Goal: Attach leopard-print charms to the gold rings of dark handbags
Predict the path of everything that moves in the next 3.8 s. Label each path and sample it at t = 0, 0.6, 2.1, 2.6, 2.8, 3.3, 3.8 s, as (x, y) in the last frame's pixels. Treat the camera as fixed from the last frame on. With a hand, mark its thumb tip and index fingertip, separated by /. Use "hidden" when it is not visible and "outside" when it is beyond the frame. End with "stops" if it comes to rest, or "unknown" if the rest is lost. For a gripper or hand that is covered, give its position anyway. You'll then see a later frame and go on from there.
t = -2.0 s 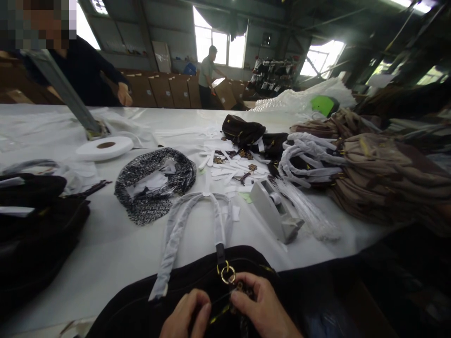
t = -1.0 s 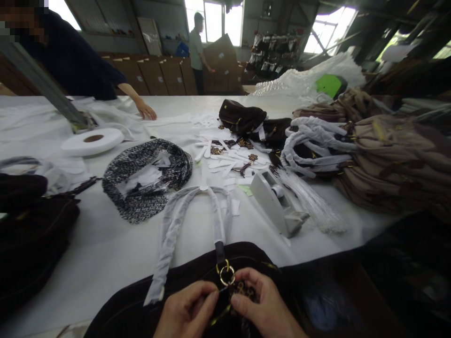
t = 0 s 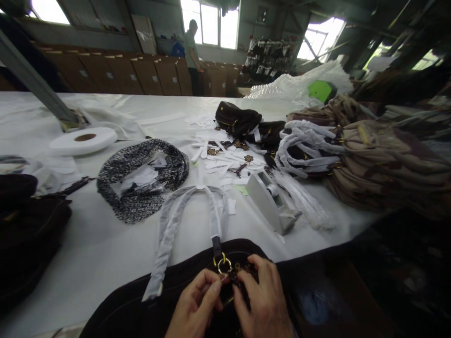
leopard-print charm: (243, 272) (240, 273) (238, 275) (236, 275) (238, 283) (245, 305) (245, 308)
left hand: (222, 279)/(222, 292) (223, 289)/(221, 304) (227, 284)/(228, 282) (225, 284)/(228, 293) (223, 284)/(227, 292) (222, 289)/(223, 298) (225, 293)/(229, 301)
right hand: (243, 287)/(237, 277) (240, 294)/(234, 279) (234, 282)/(231, 288) (242, 280)/(234, 275) (238, 275)/(231, 272) (234, 287)/(230, 286) (237, 290)/(233, 283)

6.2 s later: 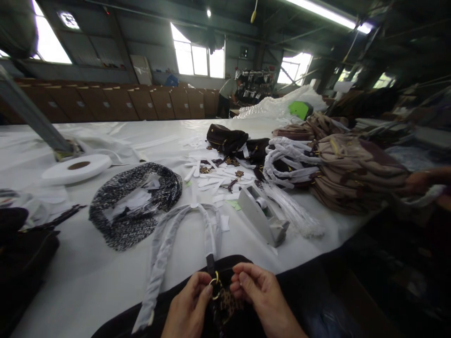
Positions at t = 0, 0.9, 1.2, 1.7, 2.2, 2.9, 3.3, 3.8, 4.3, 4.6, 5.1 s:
black handbag with white-wrapped handles: (197, 303) (197, 307) (197, 306) (197, 307) (195, 309) (194, 312) (191, 313) (193, 308) (195, 304) (194, 303) (190, 308)
leopard-print charm: (229, 302) (226, 315) (227, 314) (229, 309) (224, 312) (226, 316) (226, 313) (225, 307) hidden hidden hidden
left hand: (215, 282)/(215, 286) (211, 299)/(212, 287) (216, 293)/(214, 284) (213, 286)/(211, 282) (214, 289)/(211, 284) (206, 307)/(205, 319) (190, 292)/(189, 307) (216, 290)/(217, 296) (218, 286)/(219, 285) (214, 282)/(216, 284) (205, 278)/(208, 290)
right hand: (238, 272)/(233, 270) (232, 288)/(230, 292) (231, 295)/(224, 303) (238, 287)/(230, 297) (225, 283)/(218, 288) (238, 289)/(230, 300) (231, 287)/(227, 298) (231, 277)/(228, 292) (227, 279)/(220, 288) (224, 278)/(217, 287) (212, 280)/(206, 291)

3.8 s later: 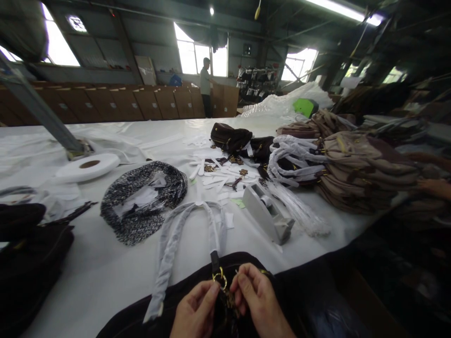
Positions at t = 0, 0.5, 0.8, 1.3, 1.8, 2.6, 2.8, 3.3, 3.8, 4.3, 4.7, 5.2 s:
black handbag with white-wrapped handles: (201, 300) (202, 296) (201, 296) (198, 300) (195, 309) (193, 311) (193, 311) (190, 314) (186, 317) (192, 309) (192, 309) (195, 311)
left hand: (223, 284)/(223, 290) (225, 281)/(225, 280) (221, 276)/(222, 278) (212, 272)/(215, 284) (219, 272)/(220, 279) (215, 282)/(220, 276) (216, 283)/(221, 274) (213, 281)/(223, 268) (213, 270)/(217, 280) (214, 269)/(220, 277) (217, 283)/(226, 294) (217, 286)/(216, 301)
right hand: (237, 272)/(235, 286) (233, 274)/(226, 283) (230, 273)/(223, 282) (218, 274)/(213, 285) (226, 268)/(226, 276) (235, 279)/(228, 289) (235, 279)/(227, 284) (226, 280)/(222, 283) (223, 265)/(223, 276) (227, 268)/(230, 275) (238, 278)/(240, 290) (241, 288)/(237, 299)

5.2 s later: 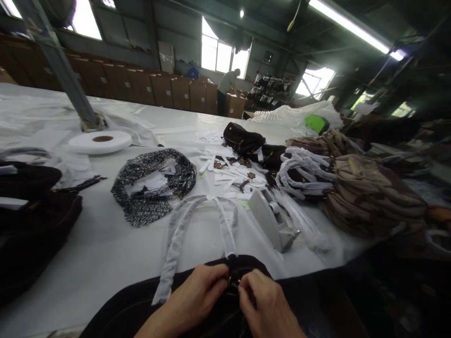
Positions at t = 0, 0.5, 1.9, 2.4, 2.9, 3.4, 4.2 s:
black handbag with white-wrapped handles: (202, 301) (201, 299) (202, 297) (201, 296) (200, 296) (199, 296) (197, 288)
left hand: (227, 281)/(225, 295) (225, 275)/(222, 291) (224, 278)/(221, 283) (229, 289)/(229, 299) (227, 287)/(226, 301) (226, 283)/(223, 299) (224, 277)/(221, 291)
right hand: (247, 288)/(243, 297) (238, 279)/(232, 282) (240, 278)/(232, 278) (238, 275)/(228, 277) (225, 288)/(225, 304) (226, 287)/(225, 304) (227, 278)/(225, 290)

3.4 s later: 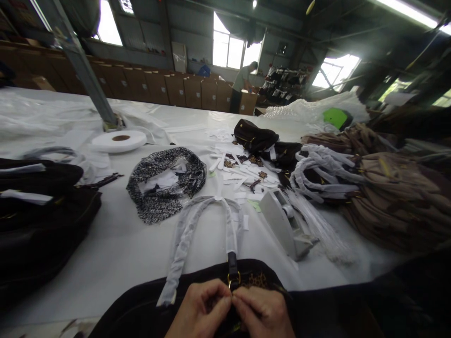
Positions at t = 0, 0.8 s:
black handbag with white-wrapped handles: (206, 304) (204, 294)
left hand: (234, 294)/(232, 311) (233, 285)/(229, 300)
right hand: (235, 298)/(233, 316) (236, 286)/(233, 299)

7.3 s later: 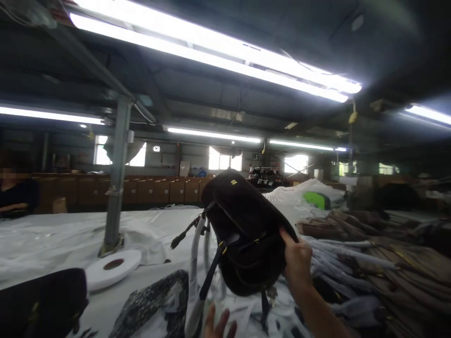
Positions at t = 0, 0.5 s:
dark handbag with gold logo: (248, 233) outside

